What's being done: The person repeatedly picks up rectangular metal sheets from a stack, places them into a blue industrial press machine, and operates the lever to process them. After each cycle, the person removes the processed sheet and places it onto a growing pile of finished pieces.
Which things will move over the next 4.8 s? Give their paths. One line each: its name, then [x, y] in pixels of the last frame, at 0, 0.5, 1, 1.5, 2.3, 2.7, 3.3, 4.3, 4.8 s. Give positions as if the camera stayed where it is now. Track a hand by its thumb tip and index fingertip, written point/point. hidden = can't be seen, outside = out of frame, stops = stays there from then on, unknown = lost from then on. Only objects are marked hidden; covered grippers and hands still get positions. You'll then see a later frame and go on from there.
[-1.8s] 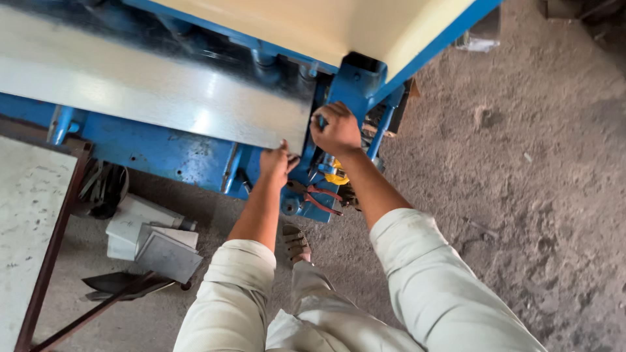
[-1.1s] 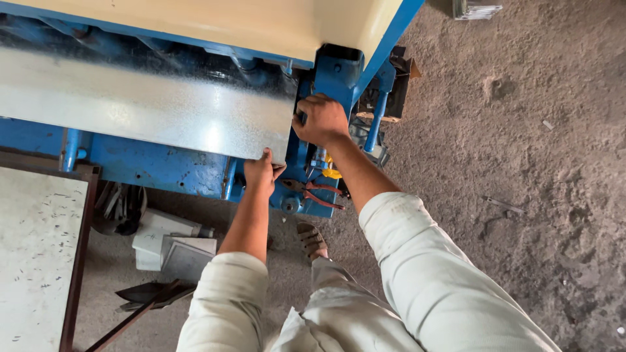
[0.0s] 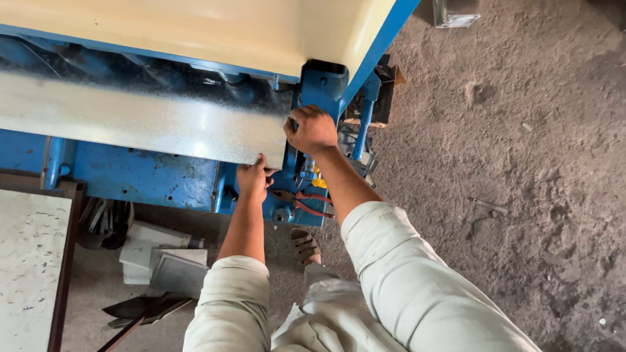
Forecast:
galvanized metal sheet: [143, 115] [149, 110] [135, 112] [90, 124] [74, 136] [66, 137] [53, 140] [112, 127] [117, 128]
left hand: [261, 153]/[265, 160] [258, 153]/[258, 164] [262, 154]/[260, 158] [263, 157]/[262, 162] [268, 161]/[268, 168] [271, 158]/[271, 173] [271, 158]/[270, 169] stops
right hand: [290, 120]/[296, 123] [293, 119]/[299, 121] [290, 118]/[298, 120] [292, 118]/[300, 122] [292, 120]/[301, 123] [295, 114]/[305, 118] [295, 112]/[303, 117] [302, 115]/[308, 117] [303, 116]/[309, 118]

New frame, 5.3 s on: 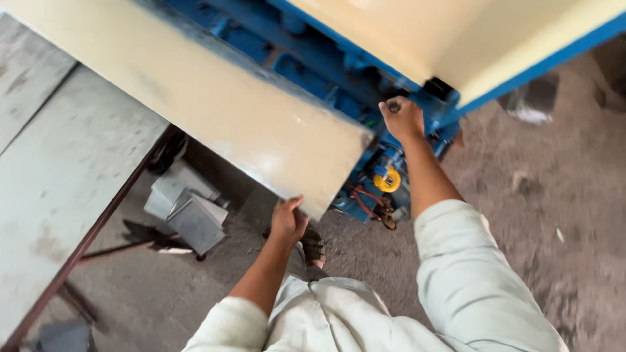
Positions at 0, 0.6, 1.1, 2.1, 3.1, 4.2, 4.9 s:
galvanized metal sheet: [201, 96] [4, 327] outside outside stops
left hand: [300, 195]/[302, 188] outside/[167, 337] outside outside outside outside outside
right hand: [379, 106]/[386, 105] [239, 238]/[244, 241] outside outside outside outside outside

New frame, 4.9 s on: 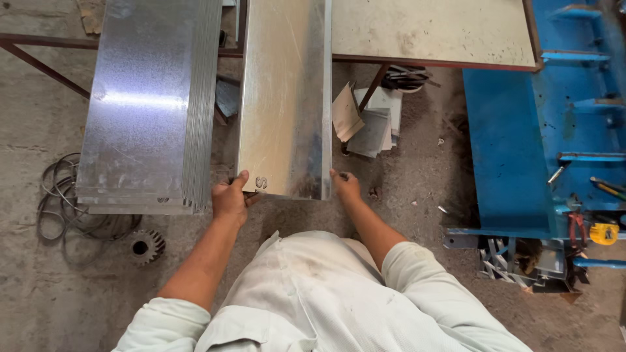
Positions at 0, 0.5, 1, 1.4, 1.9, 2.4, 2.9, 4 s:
galvanized metal sheet with printed logo: [284, 98] [350, 86] [454, 93] [552, 73] [587, 96] [589, 106] [611, 105] [614, 117]
left hand: [245, 171]/[244, 174] [284, 169]/[288, 168] [394, 181]/[398, 179] [508, 197]/[503, 190] [567, 200]/[563, 199] [577, 195]/[569, 191] [594, 183]/[583, 181] [594, 183]/[578, 182]
right hand: [332, 170]/[337, 177] [391, 157]/[378, 162] [487, 180]/[478, 180] [588, 180]/[586, 180] outside outside outside outside

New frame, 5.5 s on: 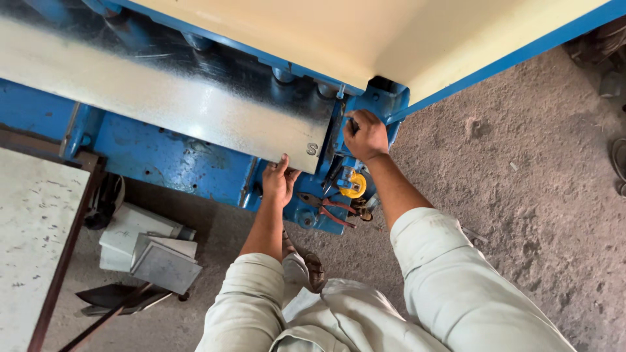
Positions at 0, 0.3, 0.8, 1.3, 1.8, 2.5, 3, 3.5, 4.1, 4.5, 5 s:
galvanized metal sheet with printed logo: [168, 93] [161, 86] [161, 83] [168, 79] [169, 74] [172, 74] [177, 74] [150, 82] [54, 191] outside outside
left hand: [283, 156]/[285, 152] [282, 153]/[285, 150] [280, 152]/[286, 151] [281, 148]/[286, 145] [282, 147]/[287, 145] [284, 148]/[286, 145] [283, 148]/[284, 144] [278, 152]/[276, 147] [234, 243]/[225, 232] outside outside
right hand: [350, 121]/[348, 115] [348, 116]/[347, 110] [350, 115]/[349, 110] [351, 115]/[353, 111] [354, 115]/[355, 112] [353, 116]/[354, 114] [352, 116]/[354, 114] [344, 115]/[346, 112] [310, 147]/[309, 145] [211, 204]/[224, 192] outside

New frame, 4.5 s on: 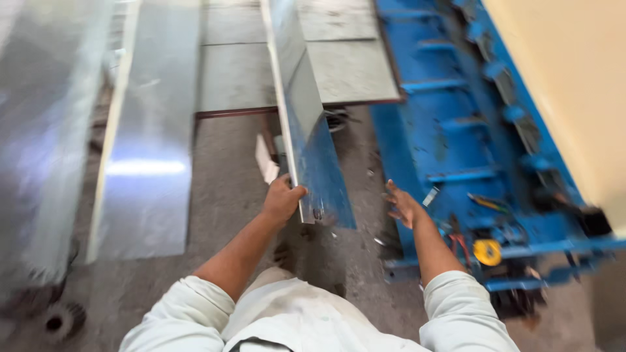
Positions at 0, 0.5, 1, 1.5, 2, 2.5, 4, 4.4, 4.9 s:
galvanized metal sheet with printed logo: [303, 112] [151, 135] outside outside outside stops
galvanized metal sheet: [152, 132] [152, 132] [152, 132] [152, 132] [152, 132] [152, 132] [71, 139] [174, 115] [265, 109]
left hand: [304, 190]/[303, 184] [108, 216]/[112, 204] outside outside outside [61, 228]/[67, 231] [106, 250]/[109, 260] [122, 242]/[127, 251] [181, 236]/[180, 242]
right hand: [389, 182]/[387, 189] [220, 199]/[217, 211] [61, 229]/[73, 239] [93, 252]/[107, 253] [129, 253]/[145, 249] [136, 229]/[145, 225] [108, 231]/[120, 228] [203, 209]/[217, 206] [302, 172]/[319, 168]

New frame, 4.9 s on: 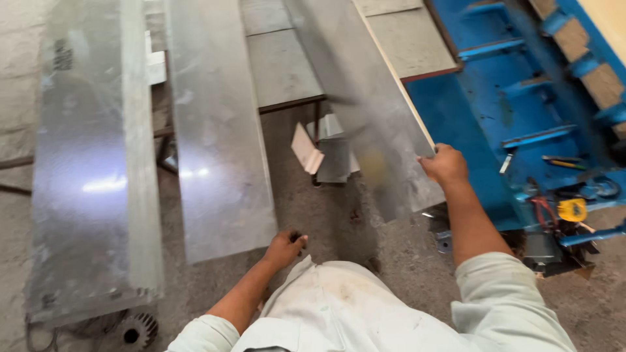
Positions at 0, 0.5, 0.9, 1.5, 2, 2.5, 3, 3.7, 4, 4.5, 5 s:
galvanized metal sheet: [367, 103] [357, 109] [343, 100] [487, 54] [536, 63] [533, 77] [536, 83] [544, 85] [554, 90] [551, 90] [549, 75]
left hand: [307, 239]/[303, 244] [346, 220]/[327, 219] [329, 223]/[321, 224] [464, 180]/[460, 181] [503, 174]/[499, 177] [522, 176]/[516, 179] [515, 173]/[503, 180] [524, 164]/[517, 168] [536, 164]/[529, 166] stops
right hand: [421, 163]/[435, 157] [409, 189]/[423, 176] [440, 225]/[442, 226] [498, 188]/[497, 186] [558, 178]/[559, 173] [610, 172]/[610, 170] [608, 172]/[612, 171] [594, 179]/[600, 175] [598, 173]/[604, 171] [602, 169]/[610, 166] [607, 163]/[611, 162]

